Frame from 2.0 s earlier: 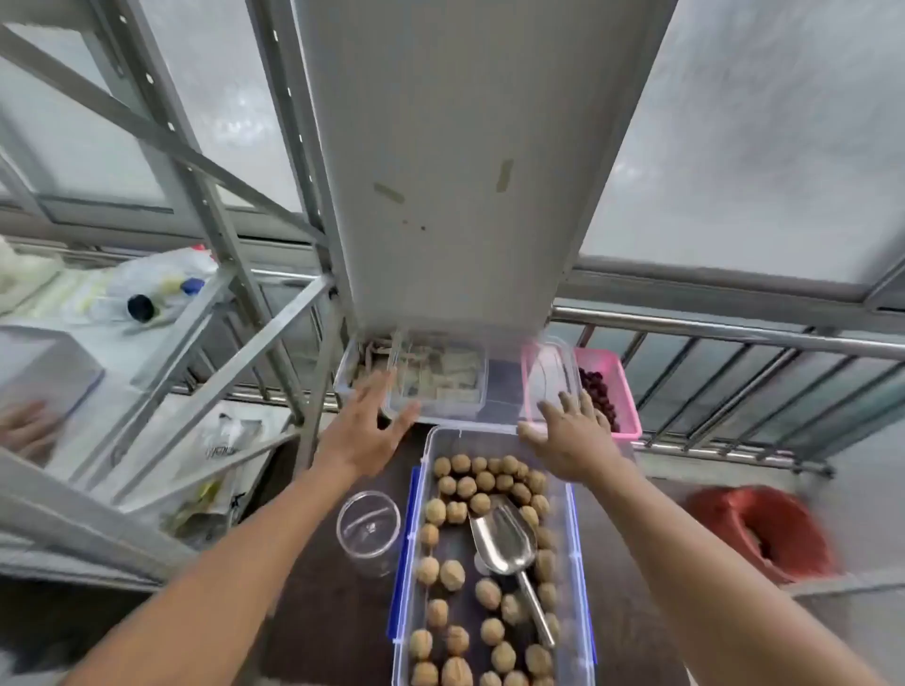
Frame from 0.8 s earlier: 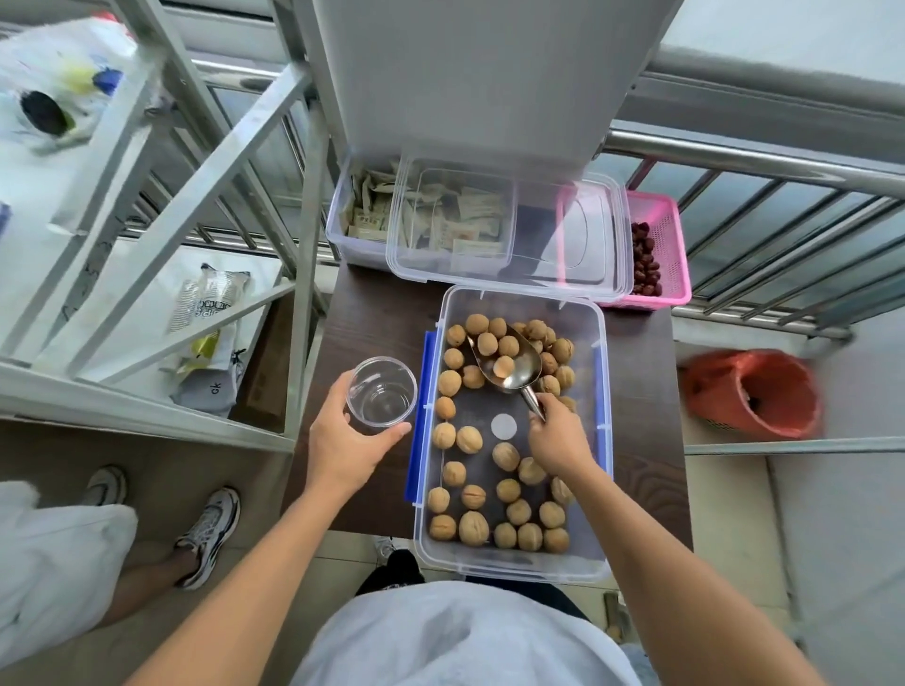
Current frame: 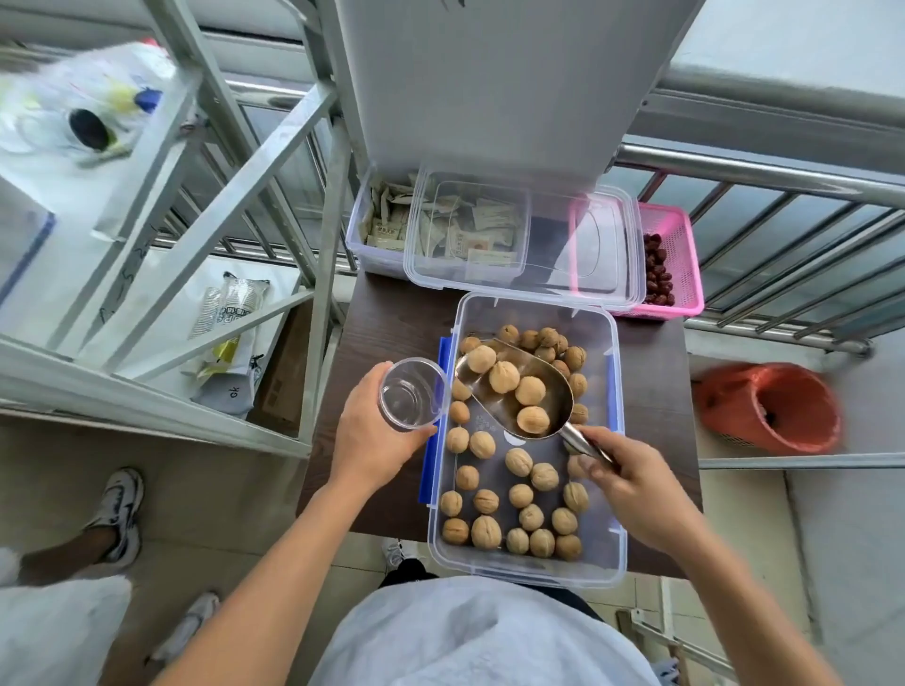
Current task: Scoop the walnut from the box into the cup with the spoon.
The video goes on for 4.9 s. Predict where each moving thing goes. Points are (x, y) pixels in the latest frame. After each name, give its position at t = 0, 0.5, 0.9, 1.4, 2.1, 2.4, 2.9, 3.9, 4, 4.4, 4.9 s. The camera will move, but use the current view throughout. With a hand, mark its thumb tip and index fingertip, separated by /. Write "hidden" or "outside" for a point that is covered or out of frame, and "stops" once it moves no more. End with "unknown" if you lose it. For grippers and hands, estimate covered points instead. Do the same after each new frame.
clear plastic cup: (413, 395) (409, 396) (409, 402) (377, 401) (392, 404) (393, 402) (389, 402) (405, 407) stops
metal scoop: (523, 399) (490, 408) (524, 376) (533, 483) (522, 405) (524, 373) (528, 372) (493, 425) (485, 429) (490, 427) (541, 417)
scoopful of four walnuts: (513, 385) (414, 394) (401, 409) (377, 412) (392, 414) (391, 413) (388, 412) (401, 414) (401, 414) hidden hidden
scoopful of three walnuts: hidden hidden hidden hidden hidden (505, 342) (515, 343) (485, 411) (465, 422) (407, 412) (400, 417)
left hand: (437, 429)/(393, 363) (440, 428)/(395, 363) (435, 436)/(392, 372) (413, 427)/(361, 383) (426, 432)/(371, 379) (426, 433)/(372, 381) (425, 430)/(371, 381) (441, 437)/(390, 376) (441, 438)/(400, 382) (437, 441)/(395, 385) (432, 441)/(388, 384)
right hand: (581, 460)/(561, 436) (569, 439)/(573, 457) (599, 434)/(582, 428) (581, 496)/(581, 504) (546, 438)/(553, 450) (536, 406)/(546, 409) (535, 415)/(535, 427) (555, 461)/(569, 480) (552, 457)/(566, 474) (561, 455)/(578, 476) (594, 456)/(593, 468)

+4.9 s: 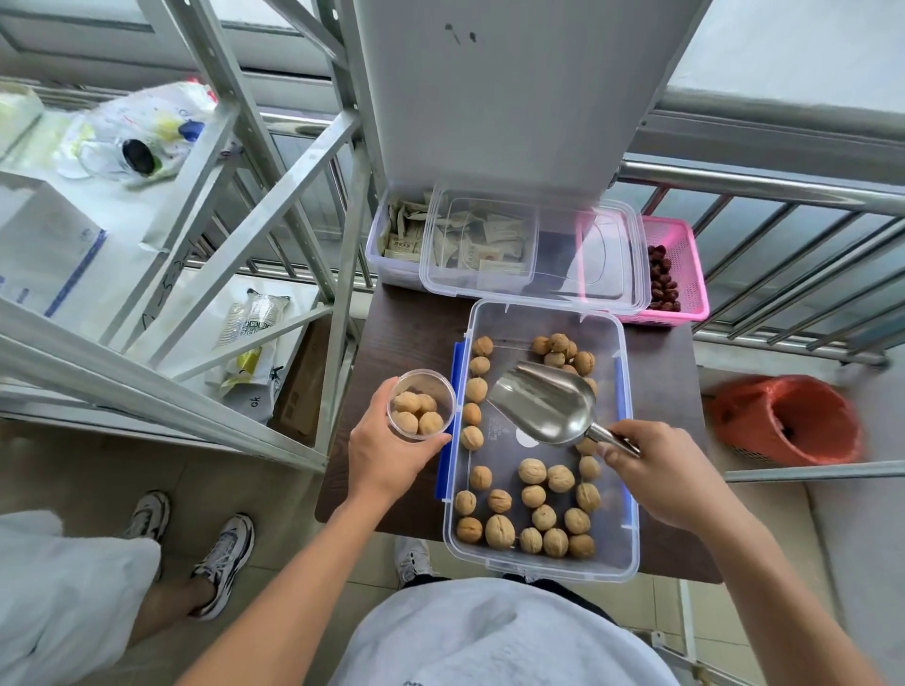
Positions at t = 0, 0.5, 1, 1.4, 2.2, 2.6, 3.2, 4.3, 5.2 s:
clear plastic cup: (421, 405) (409, 392) (419, 396) (418, 396) (412, 388) (419, 398) (423, 397) (403, 395) (416, 412)
metal scoop: (552, 406) (555, 446) (535, 414) (512, 365) (550, 357) (551, 377) (502, 415) (581, 421) (544, 387)
pair of walnuts: hidden (484, 354) (484, 354) (492, 337) (558, 367) (563, 388) (487, 403) (394, 394) hidden
left hand: (448, 436)/(406, 382) (441, 430)/(402, 379) (450, 427)/(402, 375) (449, 427)/(405, 377) (445, 418)/(399, 370) (451, 429)/(401, 374) (455, 426)/(413, 380) (428, 419)/(379, 374) (445, 443)/(403, 394)
right hand: (604, 446)/(603, 458) (590, 476)/(599, 496) (562, 448)/(564, 463) (526, 402)/(531, 413) (568, 411)/(565, 424) (584, 432)/(585, 450) (560, 445)/(588, 475) (613, 452)/(624, 489) (563, 422)/(563, 443)

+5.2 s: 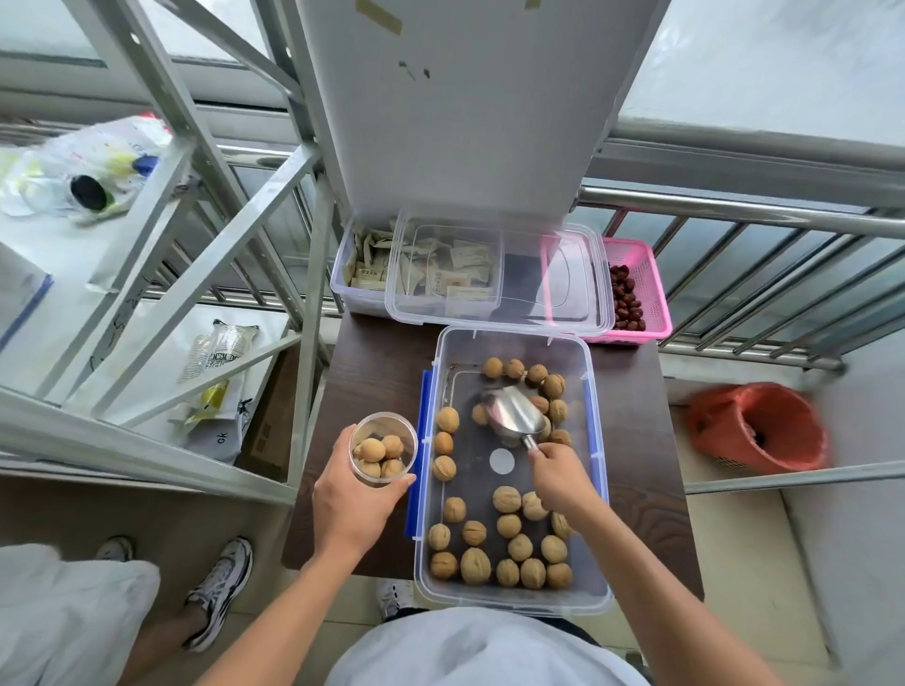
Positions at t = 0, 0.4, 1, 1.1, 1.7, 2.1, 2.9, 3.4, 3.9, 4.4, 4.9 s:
clear plastic cup: (383, 447) (376, 445) (378, 442) (376, 445) (371, 445) (384, 439) (388, 437) (387, 438) (362, 423) (369, 433) (366, 438)
metal scoop: (513, 414) (519, 446) (486, 429) (487, 412) (500, 408) (516, 405) (465, 452) (469, 458) (535, 459) (504, 399) (508, 389)
walnut: hidden hidden (465, 383) (471, 376) (487, 383) (531, 417) (464, 450) (391, 455) (372, 437) (375, 448) (372, 452)
pair of walnuts: hidden hidden hidden hidden hidden hidden (480, 373) (480, 373) (480, 373) (484, 369) (499, 378)
left hand: (414, 478)/(370, 429) (408, 474)/(359, 427) (410, 472)/(365, 426) (409, 474)/(363, 425) (405, 474)/(351, 426) (418, 469)/(366, 419) (419, 463)/(384, 423) (412, 463)/(376, 417) (401, 448)/(350, 413) (407, 461)/(354, 419) (402, 469)/(351, 427)
right hand: (534, 449)/(534, 471) (552, 471)/(558, 496) (511, 461)/(516, 480) (508, 447)/(511, 464) (522, 451)/(529, 478) (549, 458)/(559, 483) (520, 473)/(543, 493) (529, 480)/(547, 493) (572, 486)/(582, 508) (518, 434)/(520, 450) (517, 445)/(512, 452)

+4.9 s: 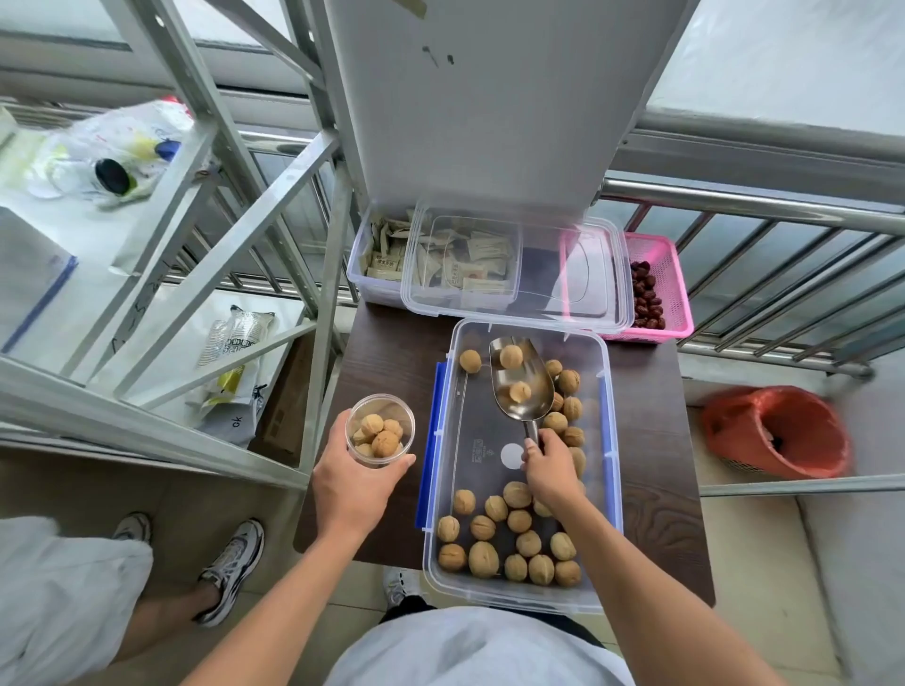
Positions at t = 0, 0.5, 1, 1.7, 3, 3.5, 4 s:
clear plastic cup: (379, 429) (397, 433) (399, 433) (405, 437) (395, 424) (393, 426) (382, 427)
metal scoop: (522, 385) (539, 393) (480, 440) (484, 435) (566, 443) (558, 415) (546, 396)
pair of walnuts: (515, 373) (547, 420) (478, 460) (398, 436) (397, 421) hidden hidden
left hand: (414, 460)/(364, 417) (426, 464)/(381, 417) (431, 463)/(377, 410) (431, 466)/(383, 414) (427, 452)/(373, 404) (424, 454)/(368, 406) (417, 454)/(362, 408)
right hand: (529, 441)/(524, 448) (563, 457)/(562, 470) (552, 470)/(572, 496) (554, 461)/(572, 488) (587, 479)/(586, 486) (573, 451)/(570, 460) (559, 440)/(555, 448)

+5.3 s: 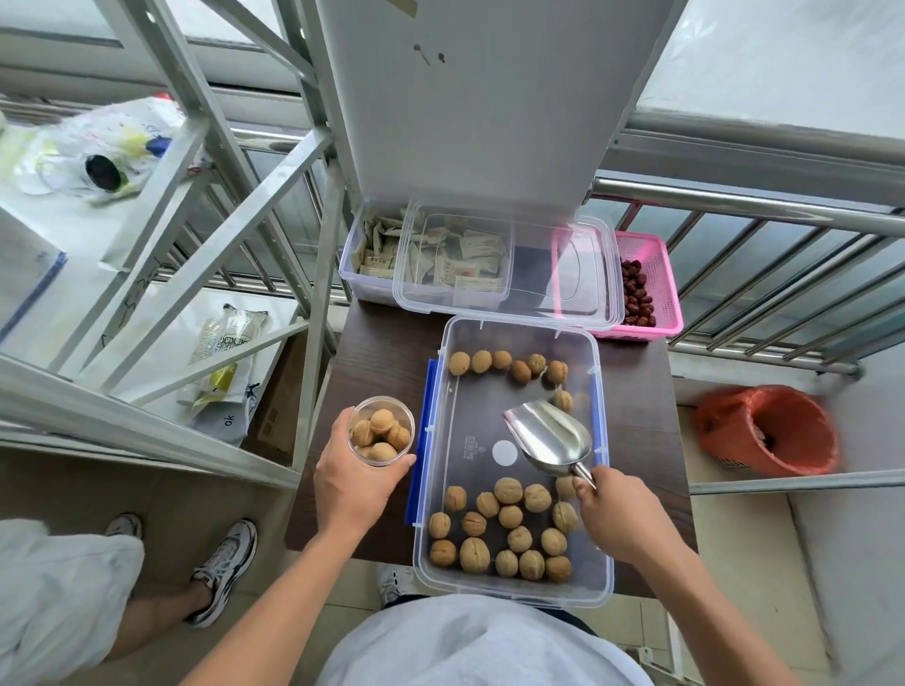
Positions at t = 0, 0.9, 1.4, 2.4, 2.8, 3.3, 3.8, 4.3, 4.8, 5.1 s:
metal scoop: (552, 437) (524, 379) (464, 440) (554, 493) (542, 442) (497, 387) (522, 377) (507, 417) (465, 452) (495, 424)
walnut: (502, 361) (503, 344) (479, 460) (375, 404) (381, 418) (366, 421) (373, 413) (389, 412) hidden hidden
pair of walnuts: hidden hidden hidden hidden hidden (483, 356) (522, 386) (514, 423) (392, 425) (396, 425)
left hand: (414, 457)/(358, 410) (411, 453)/(354, 405) (423, 453)/(380, 411) (413, 439)/(357, 397) (417, 457)/(358, 408) (404, 461)/(343, 412) (411, 454)/(352, 403) (427, 454)/(368, 400) (421, 447)/(369, 404) (418, 449)/(369, 403)
right hand: (576, 473)/(590, 497) (543, 433)/(546, 452) (522, 483)/(541, 502) (596, 509)/(615, 534) (569, 476)/(575, 489) (510, 421)/(511, 433) (540, 436)/(536, 451) (559, 467)/(558, 485) (532, 476)/(551, 504) (559, 455)/(567, 484)

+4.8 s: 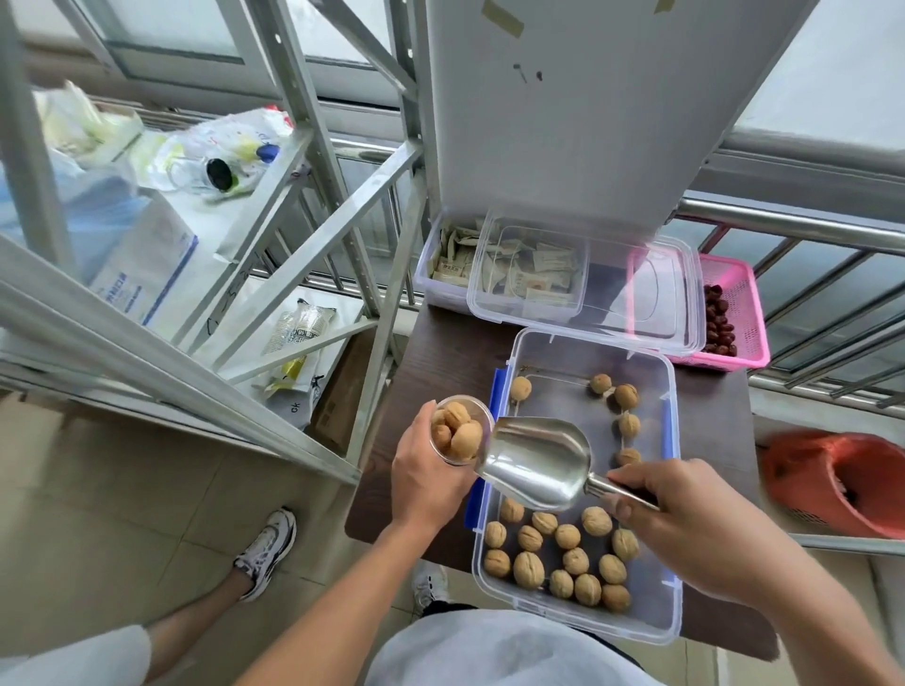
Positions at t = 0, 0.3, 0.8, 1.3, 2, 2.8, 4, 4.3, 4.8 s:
clear plastic cup: (461, 430) (463, 431) (457, 419) (430, 416) (420, 431) (458, 425) (450, 417) (461, 419) (459, 411)
metal scoop: (543, 464) (574, 440) (609, 485) (600, 510) (552, 402) (564, 437) (609, 470) (619, 482) (610, 481)
pair of walnuts: (461, 429) (464, 429) (460, 416) (436, 413) (426, 428) (464, 421) hidden hidden hidden
pair of walnuts: hidden hidden hidden hidden (538, 378) (572, 443) (444, 408) (455, 409) (456, 400)
left hand: (488, 454)/(440, 406) (485, 456)/(440, 405) (485, 445)/(440, 400) (462, 444)/(417, 401) (454, 459)/(409, 416) (490, 457)/(438, 398) (482, 446)/(438, 405) (490, 447)/(451, 407) (489, 442)/(447, 397)
right hand: (612, 497)/(632, 528) (642, 479)/(649, 509) (648, 516)/(666, 556) (642, 535)/(648, 557) (570, 438)/(568, 455) (615, 484)/(619, 515) (663, 498)/(694, 547) (667, 508)/(697, 554) (646, 513)/(657, 544)

